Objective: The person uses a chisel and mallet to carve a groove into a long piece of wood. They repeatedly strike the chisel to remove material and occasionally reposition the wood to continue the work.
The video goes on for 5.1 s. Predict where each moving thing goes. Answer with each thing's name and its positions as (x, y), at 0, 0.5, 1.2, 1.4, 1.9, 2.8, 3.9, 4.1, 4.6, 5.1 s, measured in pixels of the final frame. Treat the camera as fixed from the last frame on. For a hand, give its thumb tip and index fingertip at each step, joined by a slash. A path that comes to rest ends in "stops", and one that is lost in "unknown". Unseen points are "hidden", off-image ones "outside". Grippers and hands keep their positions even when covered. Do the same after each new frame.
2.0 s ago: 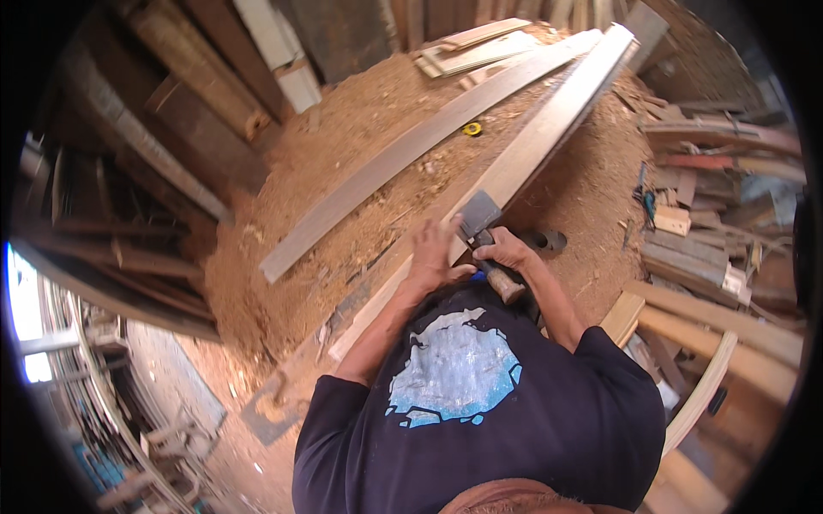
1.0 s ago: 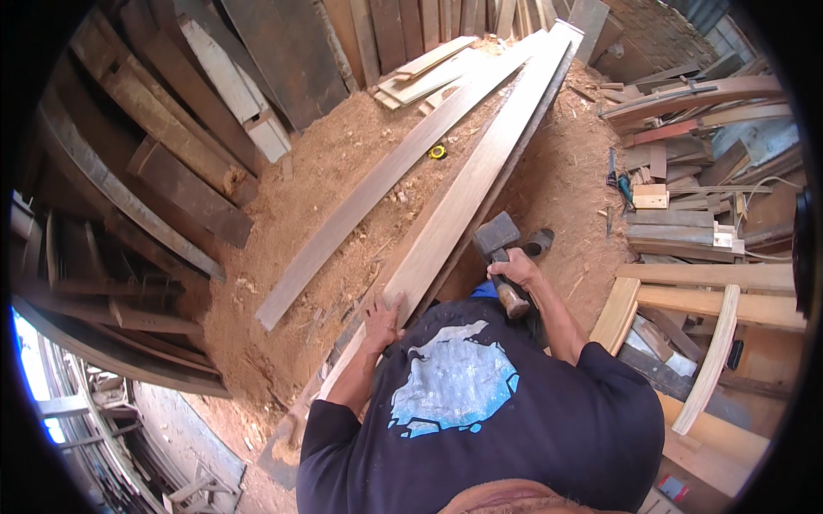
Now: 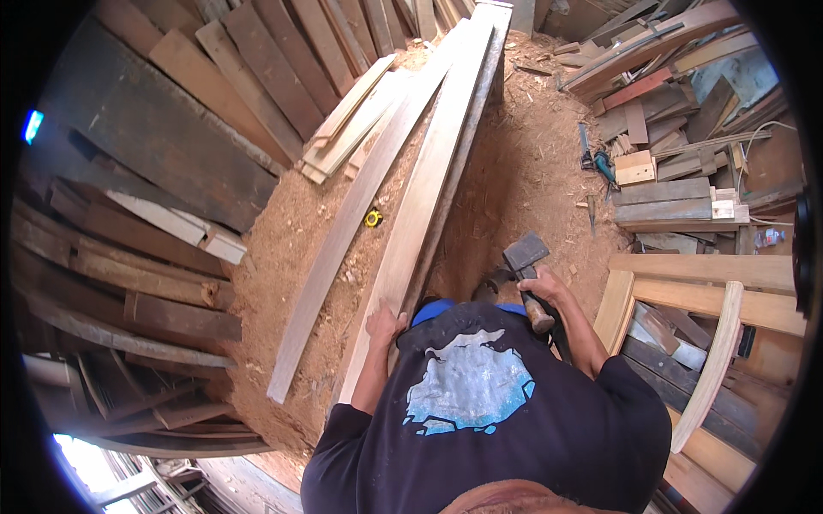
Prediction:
long pale grooved wooden plank: (418, 206) (440, 137) (453, 105) (457, 108) (430, 165) stops
dark metal-headed mallet: (530, 272) (537, 218) (514, 117) (495, 97) (471, 63) (342, 71) (352, 130) (353, 127) (365, 134) (367, 133)
wooden-handled chisel: (536, 312) (536, 255) (526, 154) (518, 128) (499, 67) (372, 178) (387, 176) (388, 171) (394, 168) (399, 175)
left hand: (404, 317)/(381, 300) (423, 234)/(395, 209) (452, 191)/(433, 154) (455, 196)/(435, 161) (490, 75)/(470, 47) (371, 160)/(368, 169) (389, 161)/(377, 170) (386, 158)/(379, 166) (390, 156)/(386, 163) (395, 160)/(385, 168)
right hand: (521, 285)/(522, 281) (525, 230)/(528, 233) (508, 130)/(513, 135) (498, 113)/(500, 115) (476, 69)/(478, 76) (349, 80)/(351, 92) (371, 128)/(370, 123) stops

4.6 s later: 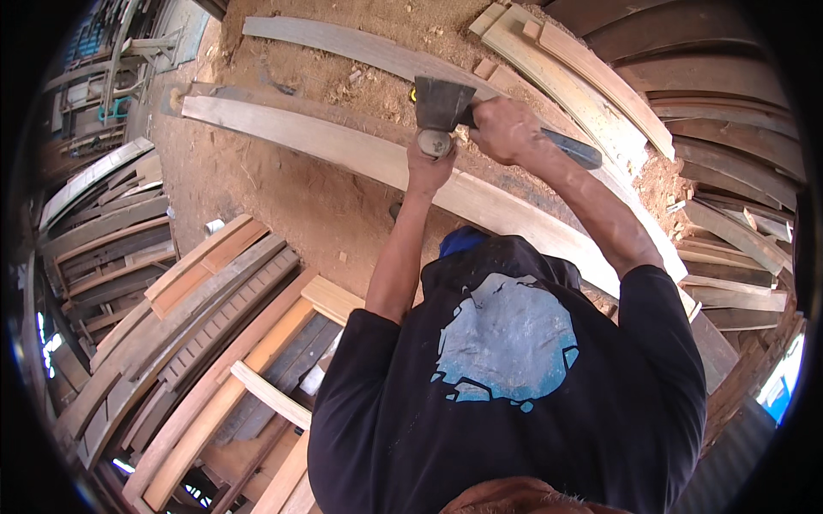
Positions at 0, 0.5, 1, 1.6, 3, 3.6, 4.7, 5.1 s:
dark metal-headed mallet: (469, 113) (462, 119) (461, 104) (515, 83) (476, 120) (508, 99) (520, 81) (487, 112)
wooden-handled chisel: (433, 144) (428, 148) (423, 144) (411, 114) (440, 138) (422, 118) (427, 131) (443, 136)
left hand: (456, 138)/(442, 133) (454, 142)/(442, 130) (447, 143)/(434, 131) (436, 110)/(423, 113) (458, 140)/(447, 122) (445, 114)/(432, 114) (453, 127)/(441, 124) (465, 134)/(452, 123)
right hand: (470, 129)/(484, 119) (455, 129)/(477, 127) (459, 137)/(475, 125) (494, 110)/(496, 98) (481, 135)/(488, 125) (498, 129)/(511, 128) (499, 112)/(503, 101) (492, 133)/(498, 124)

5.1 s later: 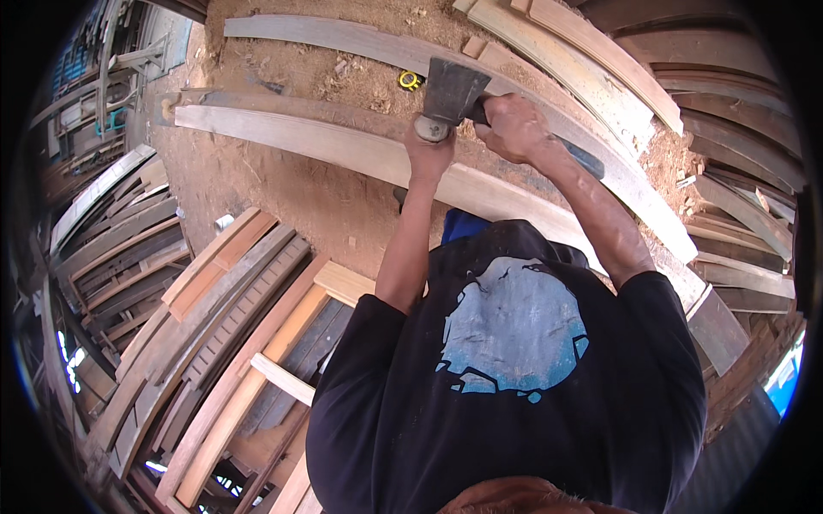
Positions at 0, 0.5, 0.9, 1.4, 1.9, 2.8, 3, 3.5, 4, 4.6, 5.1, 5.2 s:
long pale grooved wooden plank: (447, 182) (447, 182) (447, 182) (447, 182) (447, 182) (450, 181) (461, 181) (471, 182) (410, 159) (412, 171) (403, 174) (399, 176)
dark metal-headed mallet: (473, 103) (490, 77) (455, 113) (467, 75) (490, 110) (563, 163) (576, 166) (576, 177) (553, 160) (546, 189) (543, 204) (544, 211)
wooden-handled chisel: (432, 128) (417, 134) (427, 143) (419, 132) (397, 128) (549, 217) (550, 218) (554, 236) (561, 212) (562, 245) (567, 256) (570, 261)
left hand: (454, 124)/(440, 114) (441, 126)/(426, 126) (449, 132)/(437, 123) (443, 123)/(429, 121) (410, 114)/(402, 118) (449, 183)/(455, 151) (435, 177)/(448, 156) (437, 175)/(442, 150) (409, 190)/(403, 194) (383, 173)/(401, 167) (379, 174)/(393, 160) (378, 177)/(394, 161)
right hand: (479, 125)/(487, 114) (450, 114)/(452, 84) (460, 139)/(473, 129) (450, 123)/(467, 111) (482, 143)/(497, 138) (541, 176)/(545, 172) (553, 178)/(556, 175) (551, 189)/(556, 180) (546, 183)/(552, 171) (546, 213)/(552, 198) (548, 230)/(552, 214) (550, 241)/(552, 228)

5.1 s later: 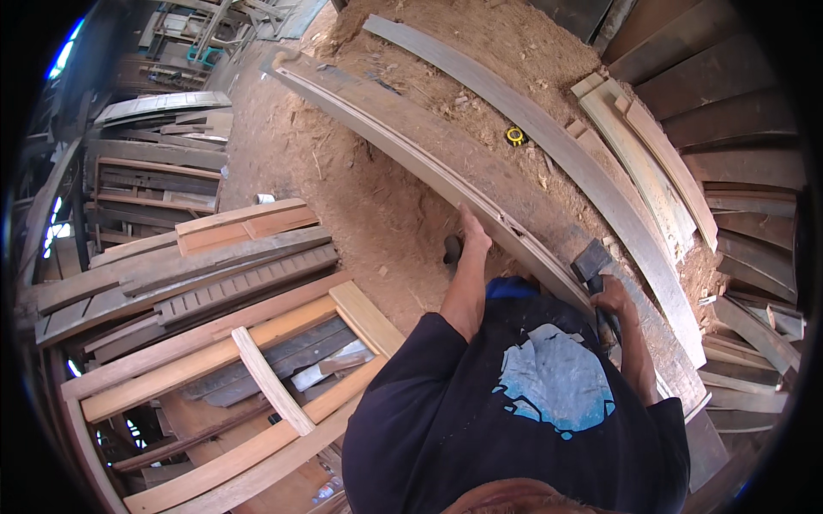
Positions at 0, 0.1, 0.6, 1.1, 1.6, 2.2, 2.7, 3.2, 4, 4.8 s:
long pale grooved wooden plank: (482, 212) (479, 212) (490, 245) (486, 257) (421, 235) (348, 198) (361, 125) (650, 233) (547, 257) (531, 238)
dark metal-headed mallet: (595, 276) (595, 281) (599, 324) (594, 340) (567, 333) (522, 283) (558, 442) (633, 451) (530, 296) (535, 278)
wooden-handled chisel: (603, 329) (606, 332) hidden hidden hidden (522, 345) (439, 418) (551, 413) (530, 282) (536, 262)
left hand: (460, 203)/(475, 199) (459, 205)/(476, 198) (470, 240)/(494, 229) (464, 241)/(491, 230) (428, 243)/(453, 242) (298, 233)/(341, 215) (338, 207)/(377, 199) (509, 251)/(510, 251) (469, 204)/(460, 199) (451, 200)/(483, 183)
right hand: (594, 300)/(599, 288) (594, 309)/(597, 300) (593, 353)/(605, 339) (588, 370)/(602, 352) (554, 355)/(570, 339) (511, 309)/(525, 292) (503, 427)/(530, 405) (629, 437)/(640, 430) (561, 300)/(557, 297) (562, 281)/(561, 282)

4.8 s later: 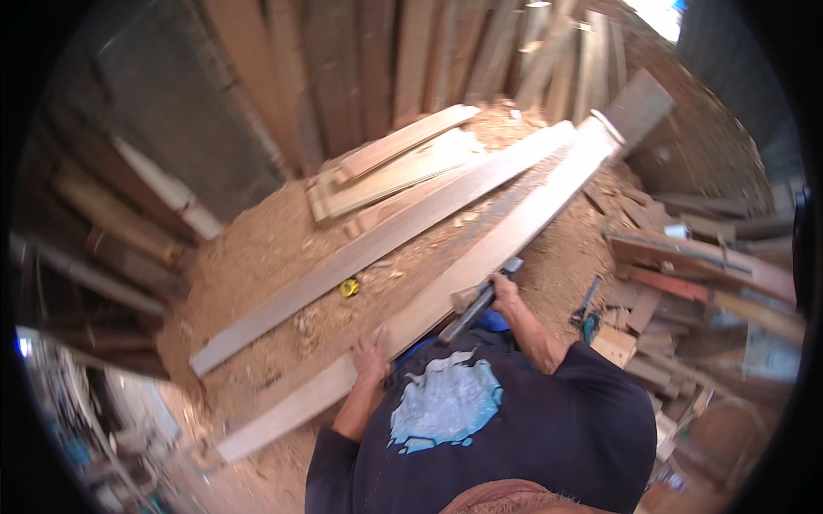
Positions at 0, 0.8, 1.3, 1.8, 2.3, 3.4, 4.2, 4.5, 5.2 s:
long pale grooved wooden plank: (444, 296) (408, 309) (322, 343) stops
dark metal-headed mallet: (482, 299) (484, 255) (413, 311) (353, 354) (275, 400) (286, 410) (279, 409) (278, 412) (284, 421)
wooden-handled chisel: (468, 297) (476, 269) (404, 320) (352, 365) (303, 402) (313, 403) (312, 396) (309, 399) hidden
left hand: (395, 365)/(386, 332) (450, 335)/(427, 318) (419, 398)/(405, 393) (364, 435)/(360, 432) (421, 460)/(425, 456) (411, 463)/(417, 460) (406, 457)/(412, 452) (380, 459)/(386, 455) (349, 466)/(353, 462)
right hand: (489, 274)/(490, 275) (466, 236)/(469, 237) (388, 295)/(392, 298) (328, 345)/(333, 346) (276, 411)/(278, 403) (295, 419)/(288, 406) (293, 418)/(286, 404) (290, 420)/(284, 405) (294, 426)/(289, 414)

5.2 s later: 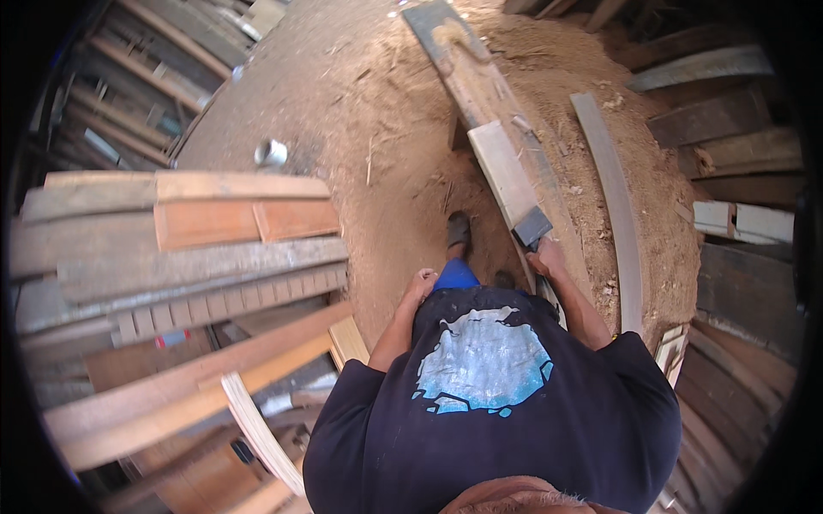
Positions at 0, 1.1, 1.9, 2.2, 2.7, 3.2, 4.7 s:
long pale grooved wooden plank: (525, 212) (525, 212) (560, 320) (573, 327) (578, 336) (576, 331) (576, 199)
dark metal-headed mallet: (535, 239) (532, 257) (464, 250) (422, 224) (364, 166) (392, 169) (403, 155)
wooden-handled chisel: hidden (518, 288) hidden hidden (357, 136) (387, 130) (420, 106)
left hand: (436, 272)/(434, 271) (512, 129)/(513, 116) (521, 165)/(551, 166) (499, 177)/(544, 194) (513, 189)/(557, 212) (515, 186)/(560, 210) (421, 93)/(397, 100)
right hand: (531, 255)/(541, 248) (527, 264)/(531, 261) (445, 239)/(444, 249) (409, 211)/(408, 220) (368, 151)/(364, 158) (399, 156)/(392, 164) (405, 162)/(413, 162)

